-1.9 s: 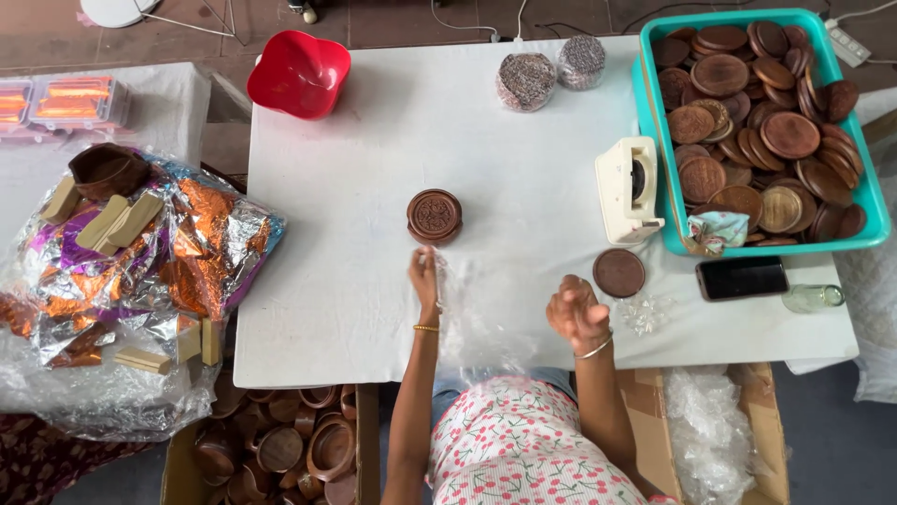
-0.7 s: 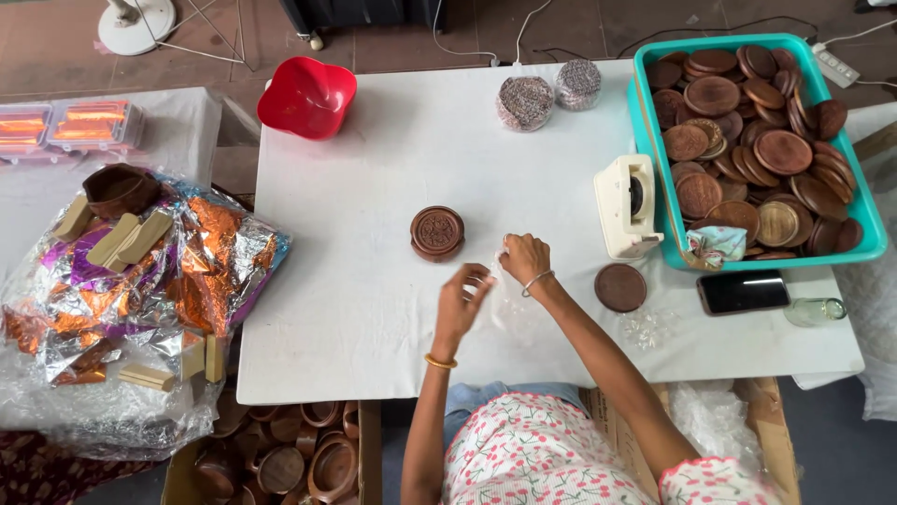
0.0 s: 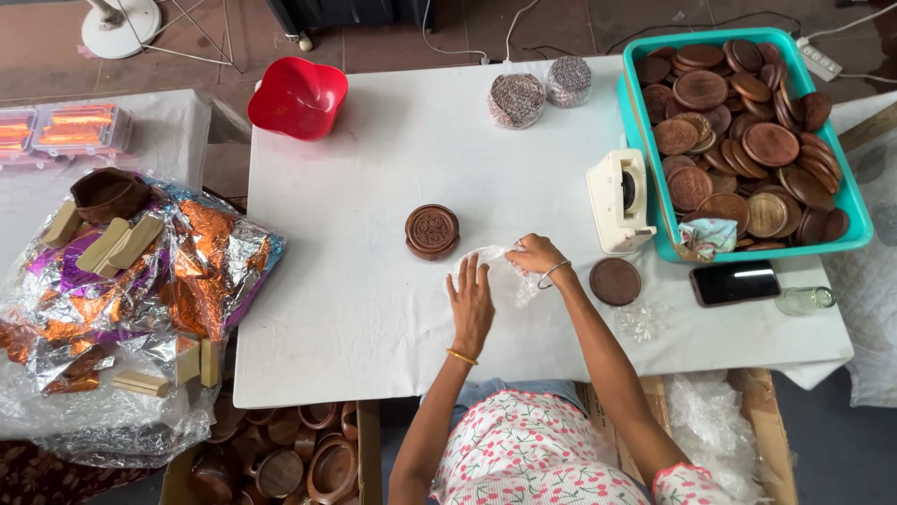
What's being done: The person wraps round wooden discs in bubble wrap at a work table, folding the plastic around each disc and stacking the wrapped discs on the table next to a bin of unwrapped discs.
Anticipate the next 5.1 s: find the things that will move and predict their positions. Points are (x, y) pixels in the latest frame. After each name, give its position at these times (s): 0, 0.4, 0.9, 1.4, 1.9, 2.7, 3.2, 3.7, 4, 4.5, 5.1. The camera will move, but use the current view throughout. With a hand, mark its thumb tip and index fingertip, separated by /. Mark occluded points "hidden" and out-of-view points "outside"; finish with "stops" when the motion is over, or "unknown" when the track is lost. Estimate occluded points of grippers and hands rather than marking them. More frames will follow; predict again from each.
round carved wooden disc: (432, 231) (432, 231) (432, 231) (432, 231) (432, 231) (432, 231) (432, 231) (441, 241) (444, 248) (484, 282) (497, 292)
clear bubble wrap sheet: (505, 278) (492, 308) (468, 282) (450, 258) (443, 254) (443, 253) (447, 259) (442, 258) (444, 260) (485, 282) (499, 298)
left hand: (478, 289)/(484, 267) (458, 286)/(466, 277) (399, 253)/(404, 255) (381, 235)/(388, 238) (393, 233)/(394, 241) (394, 228)/(390, 231) (412, 243)/(422, 226) (432, 281)/(411, 237) (424, 283)/(413, 240) (461, 301)/(446, 308) (466, 303)/(446, 300)
right hand: (505, 257)/(517, 263) (516, 272)/(524, 260) (497, 258)/(508, 254) (482, 215)/(478, 210) (474, 222)/(474, 210) (480, 228)/(473, 228) (467, 267)/(470, 231) (463, 278)/(480, 250) (464, 278)/(478, 247) (500, 297)/(521, 290) (523, 297)/(548, 308)

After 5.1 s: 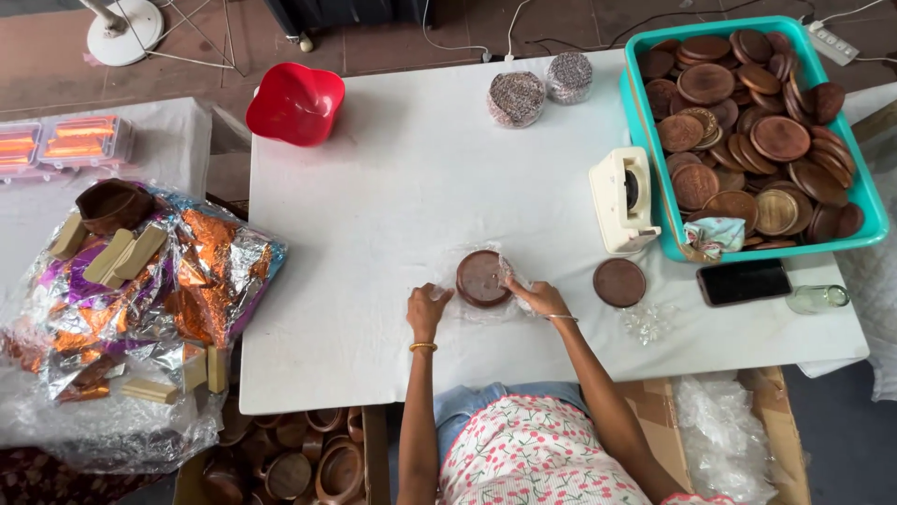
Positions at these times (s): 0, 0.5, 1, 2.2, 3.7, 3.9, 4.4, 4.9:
clear bubble wrap sheet: (486, 283) (486, 280) (488, 282) (480, 272) (480, 268) (477, 266) (484, 268) (487, 272)
left hand: (452, 289)/(434, 286) (449, 292)/(442, 293) (455, 279)/(437, 281) (436, 282)/(443, 276) (483, 283)/(456, 252) (483, 283)/(454, 255) (487, 283)/(467, 253) (485, 286)/(472, 260)
right hand: (511, 282)/(537, 293) (534, 259)/(530, 268) (503, 271)/(506, 261) (467, 302)/(484, 262) (470, 251)/(489, 267) (451, 259)/(481, 263) (465, 254)/(483, 255) (473, 244)/(478, 247)

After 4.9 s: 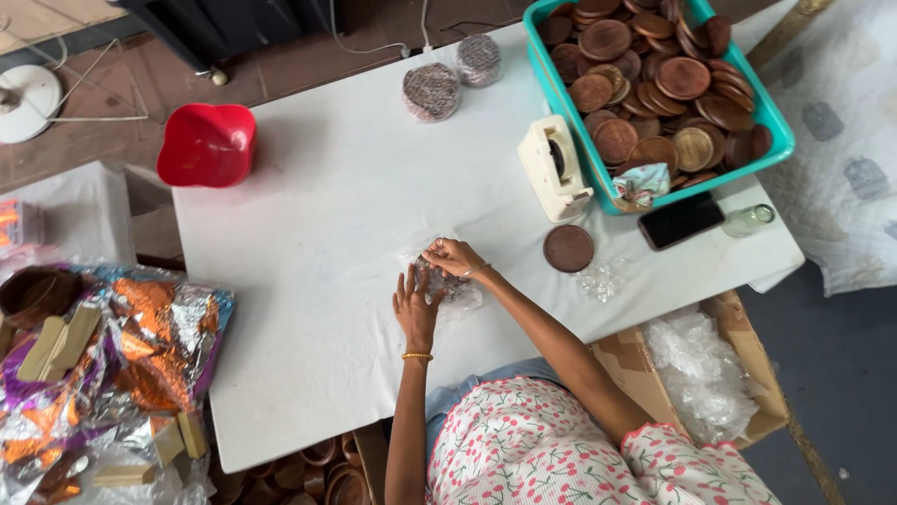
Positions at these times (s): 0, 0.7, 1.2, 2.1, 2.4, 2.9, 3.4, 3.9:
strip of clear tape: hidden hidden hidden (585, 193) (584, 194) (550, 229) (433, 267) hidden
right hand: (423, 255)/(429, 256) (576, 176)/(592, 178) (579, 161)/(581, 174) (585, 195)/(590, 197) (585, 197)/(591, 198) (544, 240)/(548, 236) (435, 283)/(443, 275) (441, 282)/(445, 274)

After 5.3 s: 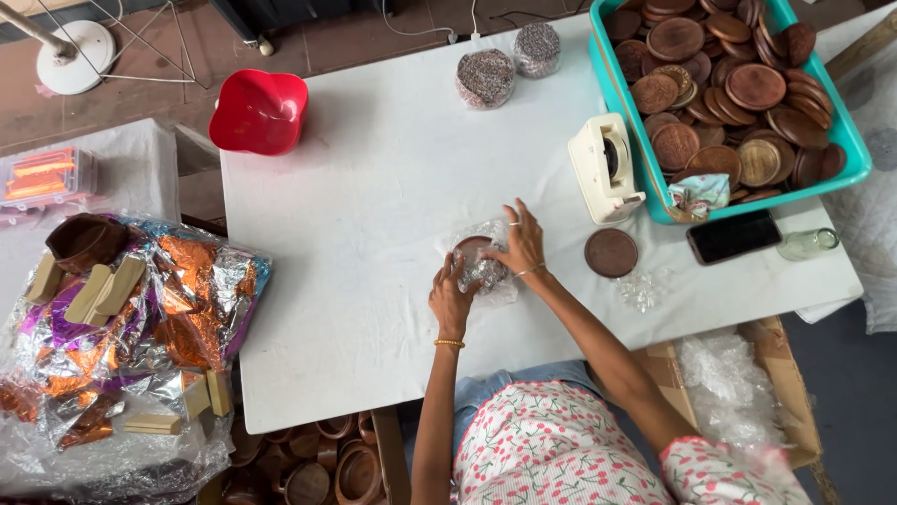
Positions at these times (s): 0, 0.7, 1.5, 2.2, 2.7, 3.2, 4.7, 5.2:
left hand: (482, 283)/(460, 257) (443, 266)/(449, 264) (456, 265)/(454, 260) (466, 256)/(465, 251) (477, 271)/(462, 248) (480, 270)/(460, 250) stops
right hand: (478, 256)/(507, 204) (478, 256)/(492, 242) (485, 250)/(487, 248) (478, 261)/(482, 249) (480, 242)/(487, 239) (475, 254)/(464, 249) (630, 194)/(644, 188) (642, 203)/(647, 209)

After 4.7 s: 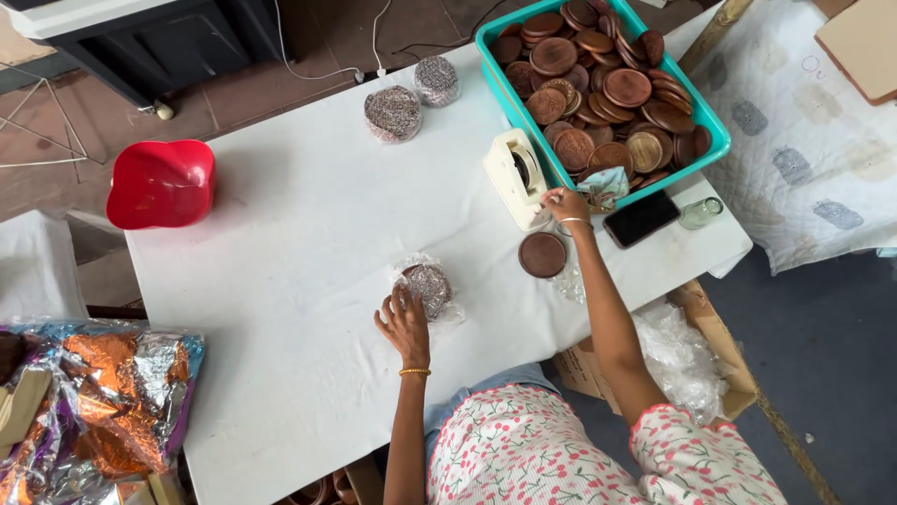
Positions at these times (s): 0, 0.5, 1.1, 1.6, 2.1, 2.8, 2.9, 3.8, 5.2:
strip of clear tape: hidden (549, 203) (553, 223) (429, 273) (406, 274) hidden hidden hidden hidden
left hand: (418, 295)/(404, 288) (419, 294)/(406, 287) (417, 295)/(404, 288) (415, 294)/(401, 288) (416, 296)/(399, 287) (414, 299)/(400, 290) (406, 296)/(396, 290) (394, 302)/(388, 297) (409, 297)/(405, 282)
right hand: (540, 199)/(551, 192) (553, 205)/(558, 209) (555, 225)/(558, 224) (430, 278)/(433, 277) (403, 282)/(420, 271) (420, 266)/(445, 244) (433, 256)/(450, 251) (423, 295)/(422, 274) (426, 277)/(433, 271)

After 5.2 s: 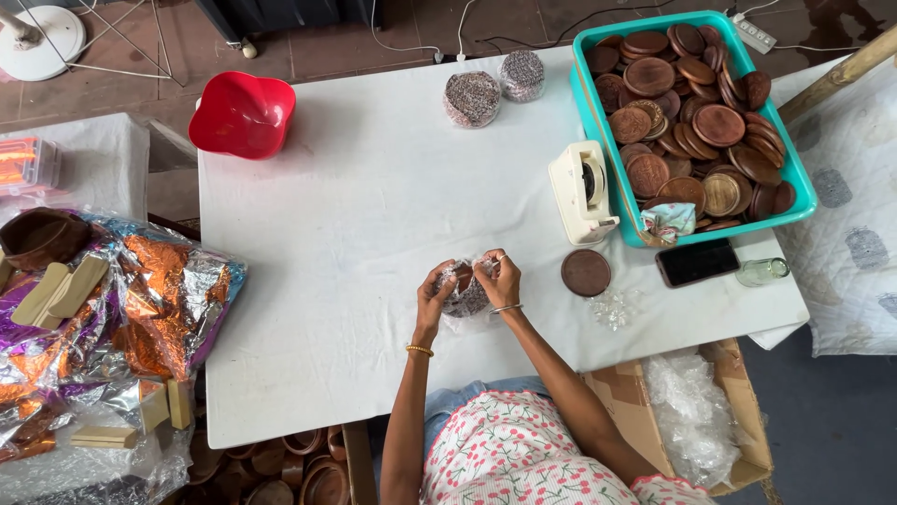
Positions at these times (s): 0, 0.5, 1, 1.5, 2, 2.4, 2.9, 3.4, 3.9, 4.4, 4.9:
left hand: (455, 278)/(454, 263) (453, 277)/(453, 264) (457, 282)/(460, 269) (455, 275)/(458, 268) (456, 273)/(455, 272) (460, 273)/(458, 272) (456, 277)/(452, 263) (456, 273)/(458, 262) (463, 275)/(464, 265) stops
right hand: (476, 263)/(484, 259) (479, 271)/(474, 264) (474, 283)/(467, 266) (472, 276)/(470, 269) (473, 280)/(472, 273) (470, 279)/(468, 270) (474, 272)/(474, 268) (474, 271)/(474, 267) (471, 274)/(472, 268) (479, 266)/(477, 261) (479, 277)/(474, 261)

